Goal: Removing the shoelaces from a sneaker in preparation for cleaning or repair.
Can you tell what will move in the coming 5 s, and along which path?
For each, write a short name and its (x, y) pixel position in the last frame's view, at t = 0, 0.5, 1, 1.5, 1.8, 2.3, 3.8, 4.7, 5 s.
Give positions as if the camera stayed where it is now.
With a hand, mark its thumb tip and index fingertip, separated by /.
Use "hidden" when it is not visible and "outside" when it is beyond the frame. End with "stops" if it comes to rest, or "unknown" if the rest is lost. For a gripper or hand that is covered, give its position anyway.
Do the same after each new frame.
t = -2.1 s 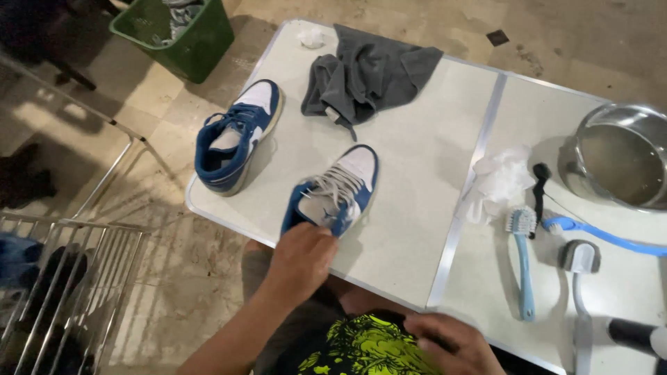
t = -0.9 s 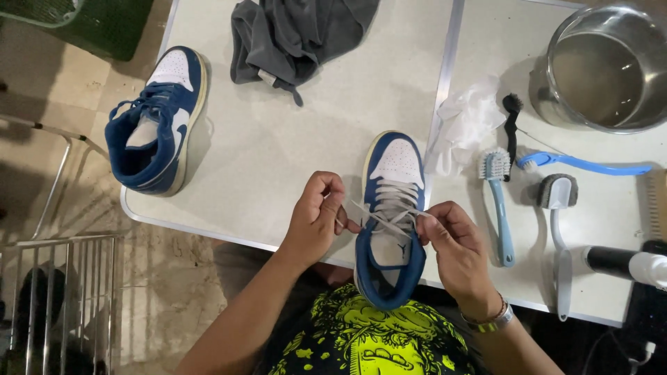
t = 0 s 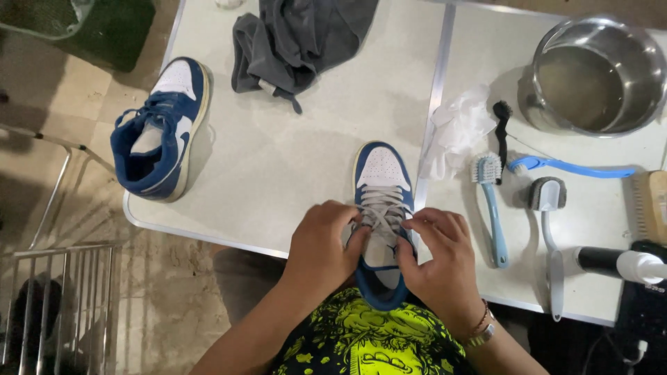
blue and white sneaker with grey lace: (381, 224) (383, 231) (386, 232) (393, 233) (392, 229) (391, 232) (390, 229) (390, 233) (392, 225)
grey shoelace: (381, 211) (383, 215) (386, 217) (393, 220) (394, 213) (391, 217) (393, 212) (394, 213) (390, 222)
left hand: (368, 229)/(361, 216) (352, 216)/(354, 216) (337, 231)/(337, 232) (312, 220)/(319, 216) (319, 218)/(325, 218) (355, 249)/(356, 251) (372, 235)/(371, 236) (374, 250)/(375, 250) (379, 283)/(396, 301)
right hand: (404, 238)/(405, 224) (412, 229)/(410, 239) (410, 245)/(419, 236) (419, 250)/(421, 243) (441, 237)/(444, 232) (450, 234)/(441, 224) (414, 249)/(410, 245) (412, 246)/(400, 224) (415, 232)/(409, 216)

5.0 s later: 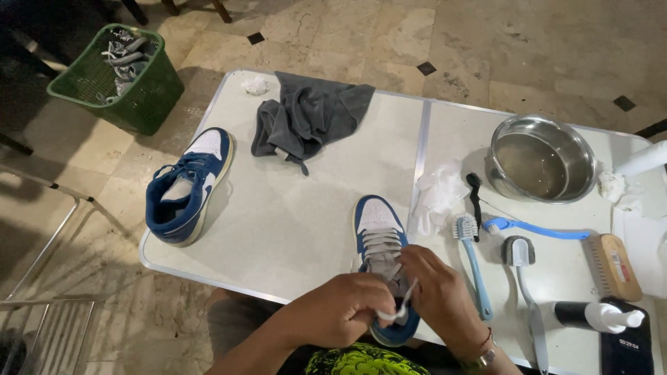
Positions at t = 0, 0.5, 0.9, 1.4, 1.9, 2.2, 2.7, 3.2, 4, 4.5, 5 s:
blue and white sneaker with grey lace: (385, 269) (358, 283) (361, 269) (364, 269) (363, 275) (366, 271) (365, 277) (363, 278) (358, 271) (359, 272) (361, 278)
grey shoelace: (384, 258) (363, 279) (364, 268) (369, 270) (376, 273) (381, 263) (368, 276) (365, 278) (352, 280) (349, 276) (359, 283)
left hand: (374, 314)/(389, 328) (351, 269)/(356, 239) (348, 265)/(345, 247) (354, 276)/(365, 265) (360, 284)/(355, 289) (373, 292)/(366, 292) (363, 300)/(349, 298) (369, 304)/(355, 299) (354, 339)/(358, 357) (271, 222)/(267, 196) (352, 268)/(335, 272)
right hand: (405, 275)/(400, 260) (372, 252)/(357, 250) (409, 239)/(407, 232) (386, 292)/(386, 278) (385, 281)/(384, 276) stops

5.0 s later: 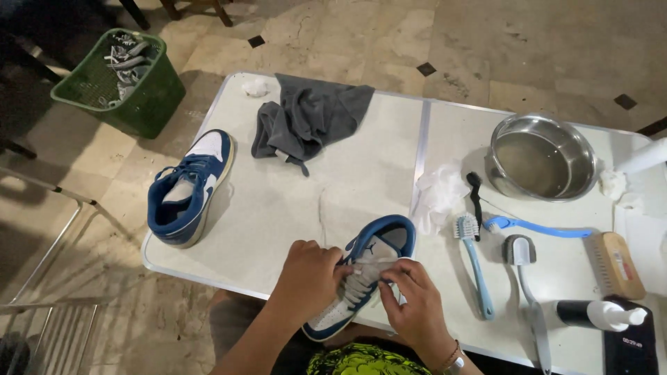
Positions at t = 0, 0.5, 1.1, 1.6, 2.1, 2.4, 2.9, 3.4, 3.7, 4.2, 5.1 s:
grey shoelace: (357, 282) (363, 284) (364, 288) (369, 292) (364, 274) (357, 269) (351, 265) (342, 256) (341, 256) (341, 253) (342, 277)
left hand: (350, 267)/(333, 272) (362, 278)/(350, 264) (340, 279)/(355, 268) (353, 272)/(361, 276) (345, 257)/(345, 262) (361, 241)/(343, 248) (364, 247)/(348, 250) (287, 182)/(295, 192) (300, 197)/(298, 210) (268, 190)/(276, 193) (341, 251)/(341, 256)
right hand: (381, 282)/(383, 273) (383, 284)/(384, 276) (377, 301)/(381, 298) (402, 285)/(402, 261) (402, 289)/(394, 264) (403, 291)/(390, 264) (403, 292)/(386, 265) (403, 291)/(383, 268) (404, 292)/(384, 268) (407, 291)/(384, 270) (404, 291)/(378, 272)

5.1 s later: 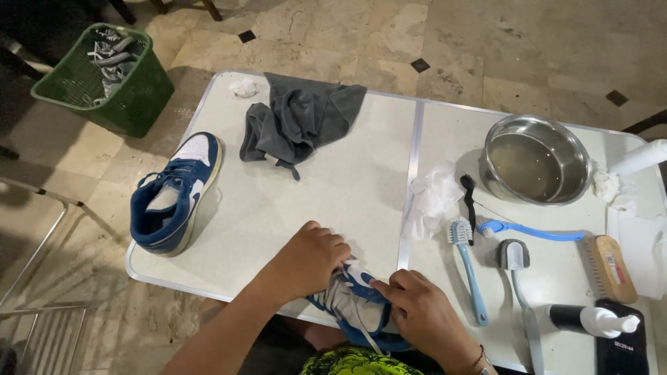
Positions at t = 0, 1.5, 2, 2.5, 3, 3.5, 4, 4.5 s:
grey shoelace: (336, 286) (342, 290) (348, 297) (349, 302) (342, 295) (342, 287) (336, 271) (352, 303)
left hand: (334, 260)/(334, 264) (329, 295)/(341, 285) (325, 298)/(341, 288) (336, 295)/(344, 295) (332, 294)/(324, 296) (340, 301)/(345, 282) (344, 290)/(340, 305) (360, 289)/(358, 277)
right hand: (399, 300)/(372, 280) (387, 298)/(377, 277) (389, 299)/(379, 275) (393, 297)/(381, 278) (395, 303)/(381, 280) (390, 320)/(372, 285) (365, 311)/(370, 295) (375, 292)/(377, 295)

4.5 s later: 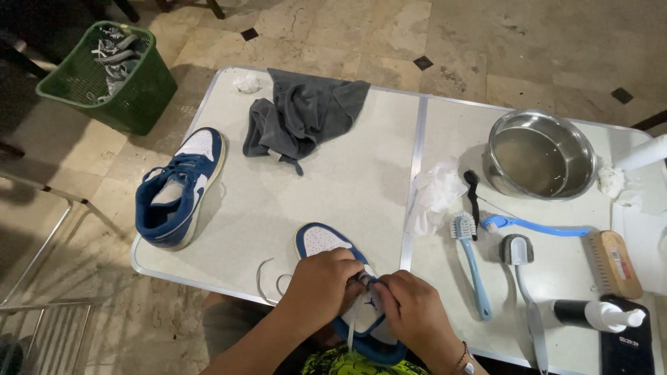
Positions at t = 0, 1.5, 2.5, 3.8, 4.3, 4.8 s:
blue and white sneaker with grey lace: (349, 290) (349, 292) (347, 283) (345, 285) (344, 284) (356, 273)
grey shoelace: (354, 297) (354, 290) (342, 264) (347, 274) (338, 263) (351, 248)
left hand: (362, 283)/(360, 271) (362, 270)/(354, 275) (356, 244)/(354, 245) (361, 259)/(366, 265) (342, 274)/(335, 265) (339, 287)/(334, 265)
right hand: (377, 285)/(380, 289) (367, 296)/(371, 298) (367, 295)/(372, 293) (362, 293)/(368, 293) (368, 292)/(370, 286) (385, 283)/(388, 297)

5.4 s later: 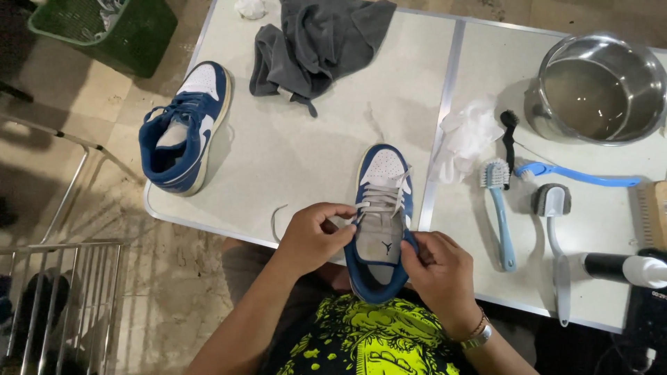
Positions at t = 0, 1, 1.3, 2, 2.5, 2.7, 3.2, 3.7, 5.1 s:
blue and white sneaker with grey lace: (380, 222) (375, 229) (373, 228) (383, 236) (382, 230) (382, 228) (381, 224) (384, 226) (385, 238)
grey shoelace: (379, 202) (373, 203) (365, 205) (369, 220) (350, 212) (360, 212) (364, 208) (356, 212) (303, 225)
left hand: (354, 224)/(358, 214) (363, 212)/(357, 221) (353, 216)/(344, 227) (346, 254)/(348, 245) (262, 209)/(268, 214) (268, 215)/(302, 199) (355, 238)/(361, 230) (282, 213)/(295, 194) (379, 219)/(373, 224)
right hand: (403, 245)/(407, 244) (395, 246)/(400, 238) (403, 238)/(404, 228) (417, 230)/(419, 219) (418, 227)/(418, 220) (413, 227)/(415, 221) (373, 269)/(382, 250) (378, 273)/(376, 263) (420, 237)/(410, 210)

